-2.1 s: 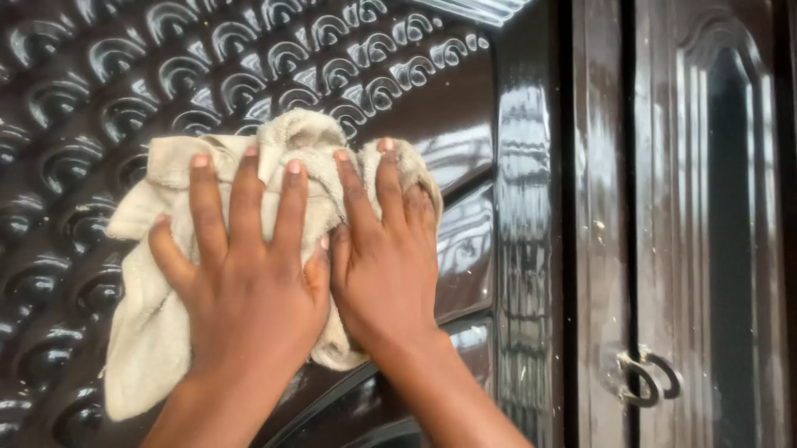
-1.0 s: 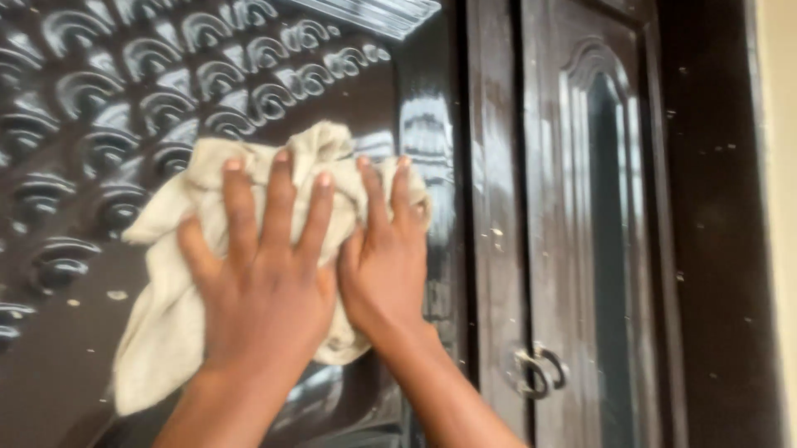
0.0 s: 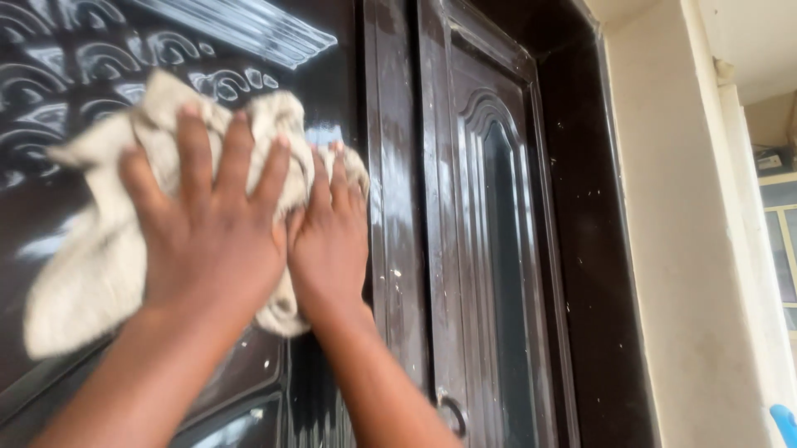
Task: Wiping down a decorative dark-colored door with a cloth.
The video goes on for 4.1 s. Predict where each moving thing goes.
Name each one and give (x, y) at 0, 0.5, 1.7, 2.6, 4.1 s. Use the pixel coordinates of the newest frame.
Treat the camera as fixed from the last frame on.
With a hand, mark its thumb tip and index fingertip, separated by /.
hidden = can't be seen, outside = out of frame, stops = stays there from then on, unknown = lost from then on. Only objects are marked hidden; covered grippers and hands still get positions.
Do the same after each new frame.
beige cleaning cloth: (187, 212) (21, 194) hidden hidden outside
left hand: (276, 216)/(279, 139) (49, 213)/(83, 119) unknown
right hand: (299, 199)/(315, 146) (130, 189)/(189, 115) unknown

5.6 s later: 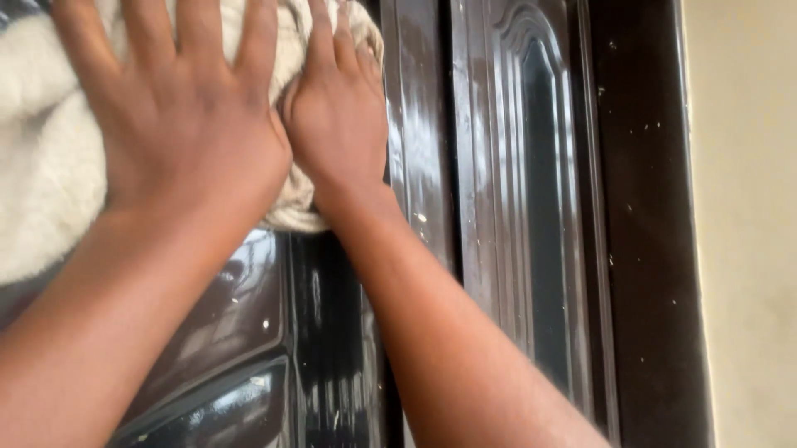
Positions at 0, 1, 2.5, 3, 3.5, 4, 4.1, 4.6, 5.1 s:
beige cleaning cloth: (162, 118) (318, 424) outside outside outside outside outside outside outside
left hand: (224, 102)/(234, 21) (360, 405)/(379, 336) outside outside outside outside outside outside outside
right hand: (308, 64)/outside (392, 358)/(427, 306) outside outside outside outside outside outside outside

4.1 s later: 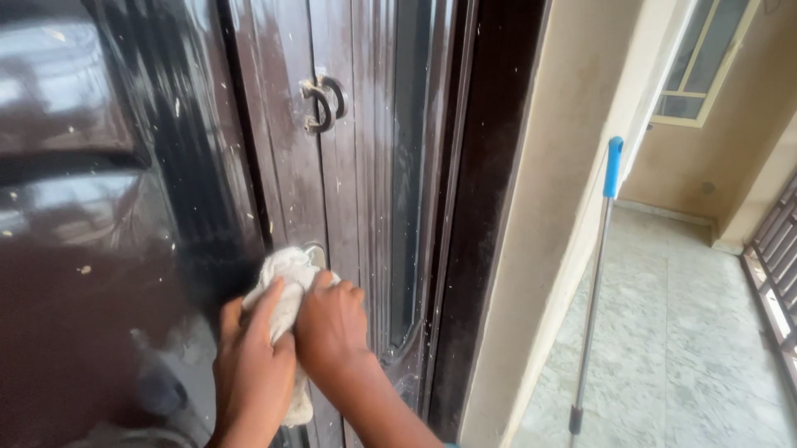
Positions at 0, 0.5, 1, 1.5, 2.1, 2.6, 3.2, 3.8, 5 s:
beige cleaning cloth: (286, 314) (251, 351) (262, 365) (257, 291) (275, 351) (286, 334) (272, 352) (294, 359) (284, 313)
left hand: (282, 337)/(278, 279) (246, 353)/(226, 315) (269, 333)/(256, 293) (248, 283)/(241, 228) (261, 349)/(250, 315) (279, 316)/(260, 274) (270, 355)/(241, 302) (295, 339)/(284, 295) (267, 343)/(255, 303)
right hand: (304, 326)/(327, 290) (269, 336)/(290, 315) (298, 324)/(300, 314) (305, 275)/(304, 255) (306, 350)/(317, 299) (322, 278)/(318, 262) (289, 308)/(314, 306) (313, 293)/(326, 278) (280, 298)/(295, 241)

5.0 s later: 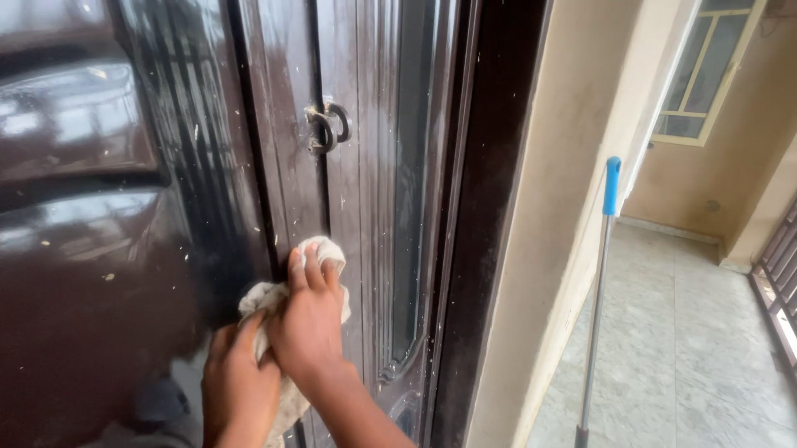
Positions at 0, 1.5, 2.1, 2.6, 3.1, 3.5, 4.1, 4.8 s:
beige cleaning cloth: (289, 317) (280, 331) (245, 335) (213, 336) (249, 386) (290, 370) (292, 380) (305, 375)
left hand: (273, 346)/(262, 308) (256, 355)/(247, 323) (217, 346)/(209, 315) (180, 359)/(173, 311) (224, 403)/(228, 361) (283, 383)/(272, 346) (292, 402)/(281, 363) (306, 382)/(285, 362)
right hand: (286, 302)/(301, 249) (268, 327)/(283, 284) (239, 305)/(253, 257) (222, 303)/(254, 255) (281, 381)/(271, 362) (335, 328)/(343, 302) (331, 338)/(339, 311) (340, 339)/(347, 321)

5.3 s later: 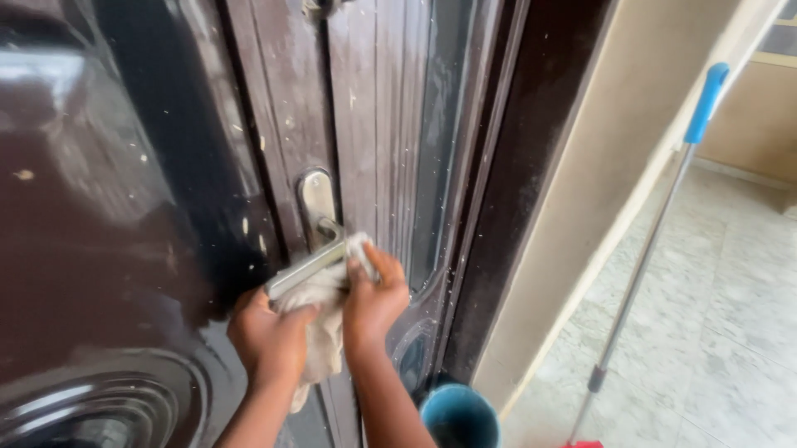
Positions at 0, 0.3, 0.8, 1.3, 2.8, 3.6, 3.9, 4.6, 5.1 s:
beige cleaning cloth: (316, 314) (315, 309) (316, 304) (309, 283) (311, 303) (320, 328) (317, 330) (326, 330) (347, 341)
left hand: (317, 304)/(298, 281) (317, 303)/(296, 284) (315, 305)/(296, 284) (308, 289)/(285, 268) (302, 286)/(296, 271) (299, 281)/(302, 271) (297, 279)/(303, 270) (305, 300)/(311, 273) (311, 284)/(320, 286)
right hand: (353, 265)/(363, 247) (341, 277)/(345, 251) (341, 267)/(345, 241) (340, 264)/(343, 243) (367, 246)/(356, 220) (348, 254)/(336, 229) (339, 260)/(323, 228) (329, 269)/(323, 227) (364, 369)/(346, 331)

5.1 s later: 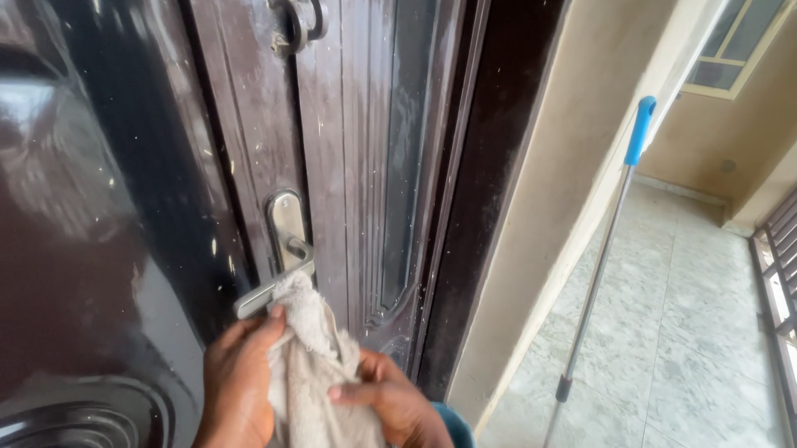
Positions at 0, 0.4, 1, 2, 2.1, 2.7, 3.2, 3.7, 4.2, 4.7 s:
beige cleaning cloth: (311, 367) (340, 345) (317, 315) (288, 303) (286, 297) (292, 294) (303, 299) (287, 340) (263, 349) (310, 227)
left hand: (276, 311)/(285, 312) (284, 322)/(304, 346) (266, 269)/(283, 292) (273, 269)/(278, 292) (269, 272)/(280, 284) (270, 266)/(275, 280) (271, 268)/(284, 272) (265, 270)/(284, 265) (267, 271)/(282, 270) (270, 281)/(282, 282)
right hand: (328, 395)/(311, 357) (360, 291)/(349, 279) (343, 301)/(359, 252) (330, 264)/(337, 225) (305, 290)/(311, 250) (298, 258)/(311, 238) (324, 236)/(340, 236) (282, 249)/(310, 248) (310, 275)/(297, 270) (296, 221)/(282, 189)

